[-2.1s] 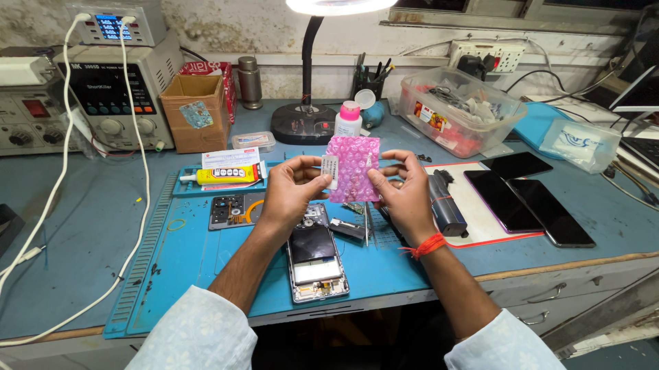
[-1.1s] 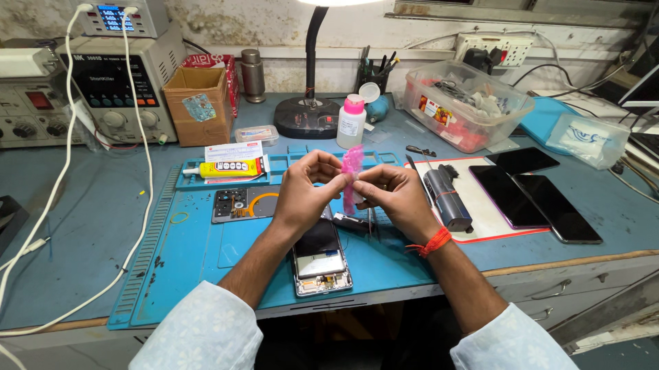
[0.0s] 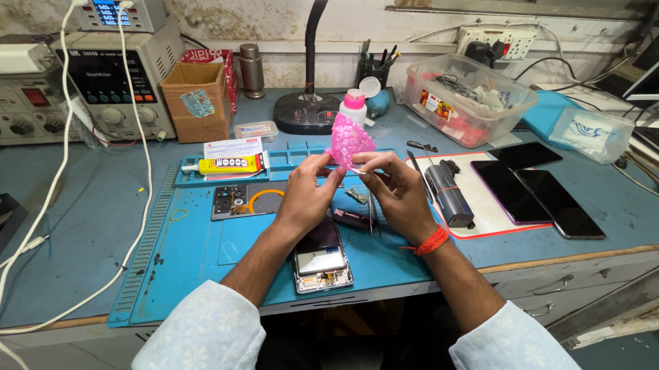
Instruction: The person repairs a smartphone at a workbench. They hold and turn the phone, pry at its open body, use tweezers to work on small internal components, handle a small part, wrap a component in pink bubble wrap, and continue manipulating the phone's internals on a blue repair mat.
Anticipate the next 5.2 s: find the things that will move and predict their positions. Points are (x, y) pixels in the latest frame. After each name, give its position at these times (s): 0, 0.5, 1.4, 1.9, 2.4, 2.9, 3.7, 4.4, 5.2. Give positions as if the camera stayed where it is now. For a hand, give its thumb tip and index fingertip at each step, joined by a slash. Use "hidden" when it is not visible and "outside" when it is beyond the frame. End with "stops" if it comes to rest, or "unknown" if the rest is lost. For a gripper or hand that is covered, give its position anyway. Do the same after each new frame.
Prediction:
pink bubble wrap pouch: (349, 141) (343, 150) (358, 154) (362, 158) (374, 151) (364, 149) (328, 165) (328, 172) (333, 161)
small green circuit board: hidden hidden (345, 173) (362, 185) (360, 199) (357, 213) stops
small green circuit board: (356, 195) (356, 195) (356, 195) (356, 195) (356, 195) (356, 195) (354, 191) (335, 175) hidden
left hand: (344, 169)/(342, 159) (344, 171)/(346, 168) (339, 174)/(340, 175) (350, 191)/(348, 190) (348, 189)/(351, 170) (348, 187)/(335, 146) (322, 157)/(328, 148) (328, 156)/(322, 157) (316, 146)/(318, 154)
right hand: (363, 177)/(363, 170) (358, 182)/(359, 179) (384, 155)/(387, 155) (386, 156)/(387, 158) (395, 149)/(400, 153) (389, 150)/(392, 151) (359, 199)/(366, 192) (339, 186)/(347, 181) (338, 188)/(345, 167)

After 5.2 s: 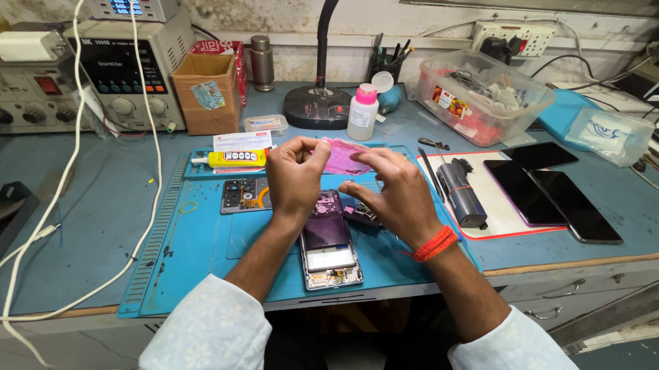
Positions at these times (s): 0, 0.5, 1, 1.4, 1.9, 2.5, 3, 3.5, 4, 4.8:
pink bubble wrap pouch: (342, 157) (357, 160) (356, 168) (353, 173) (361, 166) (367, 162) (361, 155) (359, 153) (363, 157) (365, 157)
left hand: (325, 141)/(328, 150) (349, 154)/(346, 139) (334, 157)/(337, 150) (320, 151)/(333, 155) (358, 175)/(347, 141) (361, 174)/(355, 152) (352, 168)/(352, 153) (348, 170)/(352, 164) (351, 177)/(356, 183) (354, 169)/(357, 153)
right hand: (346, 185)/(355, 163) (377, 161)/(392, 125) (382, 164)/(379, 157) (384, 164)/(378, 161) (392, 156)/(390, 153) (379, 165)/(379, 171) (375, 166)/(374, 170) (374, 170)/(372, 149) (368, 182)/(364, 166) (376, 168)/(375, 155)

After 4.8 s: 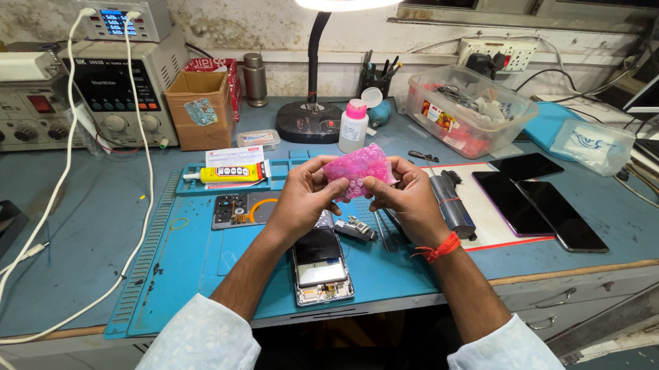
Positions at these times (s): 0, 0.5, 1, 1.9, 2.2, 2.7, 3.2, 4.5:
pink bubble wrap pouch: (357, 170) (355, 171) (350, 172) (345, 185) (350, 185) (348, 181) (402, 129) (430, 141)
left hand: (346, 182)/(349, 166) (344, 175)/(345, 171) (342, 174)/(331, 173) (342, 181)/(328, 156) (343, 182)/(330, 155) (326, 166)/(326, 156) (319, 159)/(314, 147) (342, 179)/(342, 169)
right hand: (368, 180)/(367, 168) (369, 184)/(375, 149) (368, 181)/(364, 155) (379, 181)/(365, 174) (361, 190)/(358, 173) (373, 176)/(364, 174) (429, 131)/(427, 127) (366, 223)/(374, 213)

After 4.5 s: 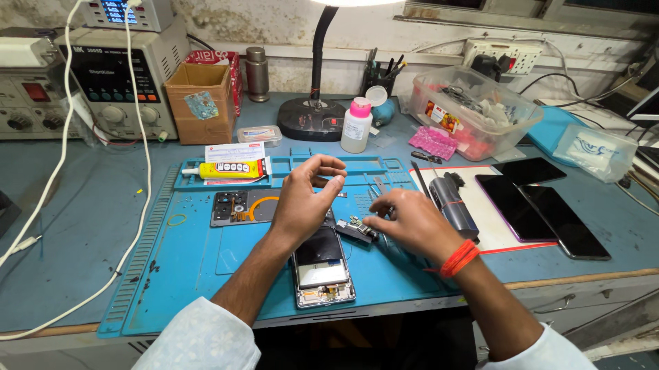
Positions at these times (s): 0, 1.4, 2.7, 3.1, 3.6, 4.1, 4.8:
small green circuit board: (361, 225) (384, 213) (376, 234) (359, 254) (354, 265) (353, 270) (353, 271)
left hand: (343, 178)/(343, 168) (352, 234)/(369, 215) (347, 207)/(364, 198) (353, 273)/(352, 241) (346, 282)/(345, 257) (344, 287)/(344, 260) (333, 274)/(333, 260)
right hand: (366, 223)/(373, 213) (393, 222)/(394, 214) (390, 245)/(389, 239) (374, 269)/(380, 257) (366, 276)/(374, 263) (363, 280)/(370, 252) (361, 282)/(371, 259)

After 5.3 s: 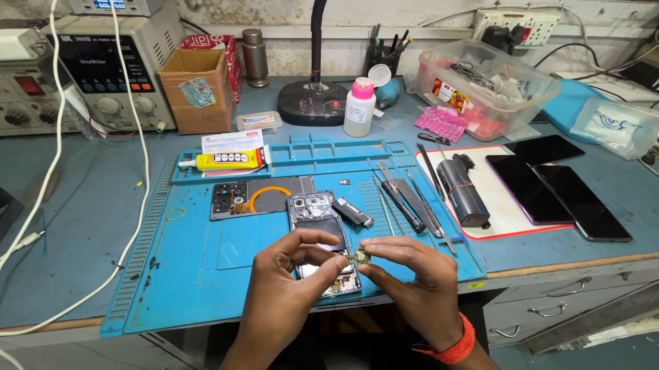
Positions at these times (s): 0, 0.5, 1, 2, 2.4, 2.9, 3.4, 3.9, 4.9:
small green circuit board: (355, 258) (350, 256) (364, 239) (364, 237) (370, 234) (370, 233) (370, 233) (371, 233) (363, 245)
left hand: (344, 264)/(338, 243) (345, 273)/(338, 248) (345, 280)/(342, 252) (353, 283)/(350, 248) (357, 268)/(350, 242) (355, 281)/(350, 246) (360, 285)/(351, 250) (329, 292)/(328, 253) (324, 278)/(320, 259)
right hand: (361, 269)/(369, 245) (362, 266)/(367, 248) (378, 249)/(383, 235) (378, 248)/(382, 234) (382, 246)/(388, 233) (382, 245)/(387, 233) (383, 246)/(389, 233) (383, 245)/(388, 233) (376, 256)/(380, 243)

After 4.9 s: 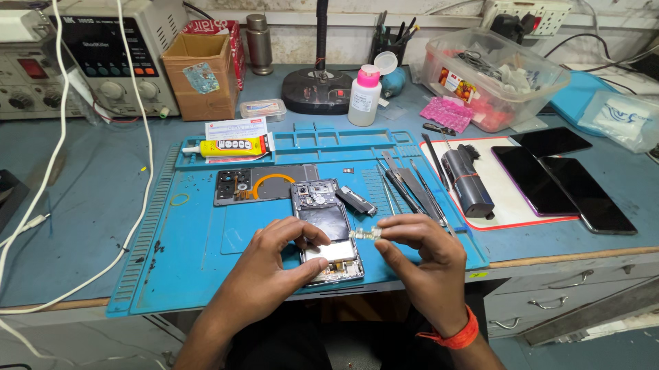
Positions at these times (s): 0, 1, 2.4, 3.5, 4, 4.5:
small green circuit board: (366, 234) (349, 263) (343, 270) (348, 268) stops
left hand: (326, 266)/(323, 248) (328, 266)/(327, 258) (330, 276)/(325, 269) stops
right hand: (378, 245)/(383, 233) (366, 271)/(371, 257) (359, 271)/(354, 263) (366, 267)/(362, 257) (366, 254)/(364, 247) (366, 257)/(362, 248)

